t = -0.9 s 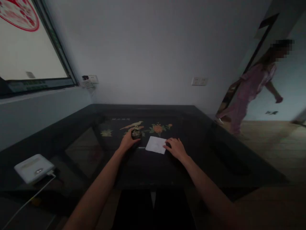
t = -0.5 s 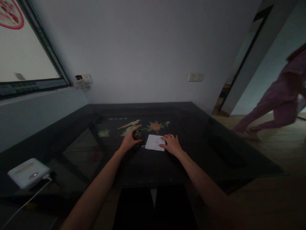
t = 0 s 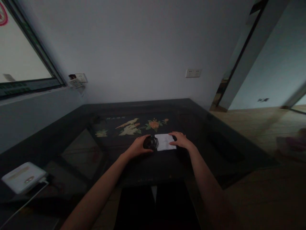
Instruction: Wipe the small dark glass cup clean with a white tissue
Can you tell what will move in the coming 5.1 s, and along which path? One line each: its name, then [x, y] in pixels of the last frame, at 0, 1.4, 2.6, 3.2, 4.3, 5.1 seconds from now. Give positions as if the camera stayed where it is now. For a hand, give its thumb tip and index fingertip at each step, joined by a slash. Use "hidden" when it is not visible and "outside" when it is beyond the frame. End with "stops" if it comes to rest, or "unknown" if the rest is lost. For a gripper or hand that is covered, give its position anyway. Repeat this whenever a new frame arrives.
small dark glass cup: [151, 143] [154, 144] [145, 135] [143, 135] [148, 138] [144, 138]
white tissue: [165, 142] [167, 140] [154, 137] [151, 135] [153, 143] [152, 142]
left hand: [152, 152]/[151, 135] [155, 154]/[154, 138] [148, 140]/[145, 127] [152, 142]/[145, 127] [148, 145]/[151, 132] [150, 146]/[147, 129]
right hand: [170, 143]/[169, 134] [167, 134]/[171, 125] [160, 144]/[151, 136] [158, 148]/[149, 139] [152, 148]/[148, 143] [149, 151]/[147, 142]

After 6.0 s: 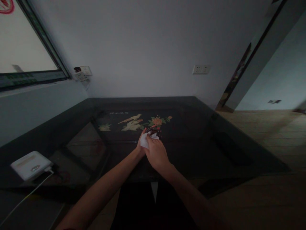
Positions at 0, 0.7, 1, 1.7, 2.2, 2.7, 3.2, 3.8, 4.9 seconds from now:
white tissue: [147, 140] [147, 138] [145, 137] [151, 146] [147, 137] [148, 142] [142, 140] [152, 146] [153, 147]
left hand: [147, 127]/[156, 126] [146, 128]/[155, 126] [144, 129]/[152, 125] [147, 130]/[152, 128] [145, 128]/[151, 125] [145, 128]/[151, 125] [144, 128]/[149, 124] [150, 130]/[156, 129] [149, 129]/[156, 129]
right hand: [145, 146]/[146, 137] [144, 142]/[144, 137] [141, 141]/[142, 134] [151, 145]/[150, 144] [146, 144]/[144, 136] [149, 145]/[147, 139] [145, 144]/[143, 136] [153, 146]/[149, 141] [154, 147]/[152, 147]

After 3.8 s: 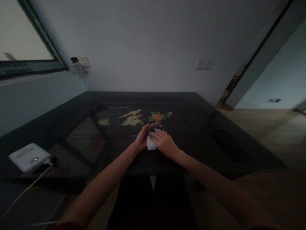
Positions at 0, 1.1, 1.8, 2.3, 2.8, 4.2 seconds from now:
white tissue: [153, 141] [153, 141] [147, 135] [150, 137] [152, 133] [152, 143]
right hand: [154, 140]/[149, 136] [155, 141]/[152, 142] [147, 142]/[145, 133] [152, 141]/[147, 134] [146, 138]/[146, 128] [155, 144]/[150, 138]

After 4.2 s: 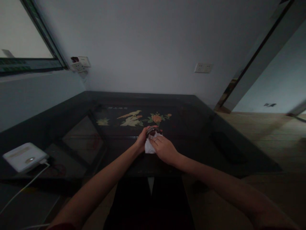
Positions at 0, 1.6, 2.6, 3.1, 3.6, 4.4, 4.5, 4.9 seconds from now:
white tissue: [151, 144] [150, 142] [145, 133] [152, 142] [156, 144] [148, 137] [149, 139] [153, 139]
right hand: [154, 145]/[149, 140] [152, 141]/[152, 142] [144, 137]/[144, 132] [153, 145]/[153, 142] [157, 141]/[158, 143] [151, 142]/[146, 136] [151, 143]/[147, 137] [156, 141]/[153, 136]

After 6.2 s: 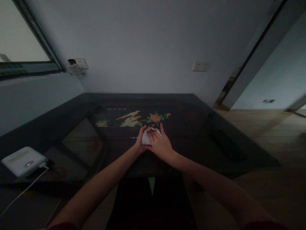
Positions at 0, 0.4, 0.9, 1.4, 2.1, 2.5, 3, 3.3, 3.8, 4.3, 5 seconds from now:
right hand: [144, 146]/[148, 131] [146, 147]/[149, 141] [142, 151]/[143, 134] [148, 147]/[151, 134] [147, 145]/[145, 137] [148, 145]/[149, 136] [150, 145]/[149, 137] [147, 145]/[148, 134] [148, 143]/[149, 140] [144, 142]/[143, 135] [151, 141]/[150, 138]

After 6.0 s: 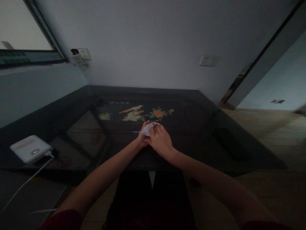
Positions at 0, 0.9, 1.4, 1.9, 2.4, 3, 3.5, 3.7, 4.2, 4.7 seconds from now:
white tissue: [149, 130] [151, 132] [153, 130] [151, 129] [151, 132] [150, 130] [154, 131] [167, 116] [168, 119] [164, 120]
right hand: [144, 140]/[151, 127] [149, 140]/[153, 135] [152, 137]/[150, 133] [150, 136]/[149, 130] [153, 138]/[152, 137] [152, 138]/[149, 129] [156, 136]/[152, 134] [165, 118]/[163, 118] [168, 121]/[169, 114] [165, 122]/[163, 117]

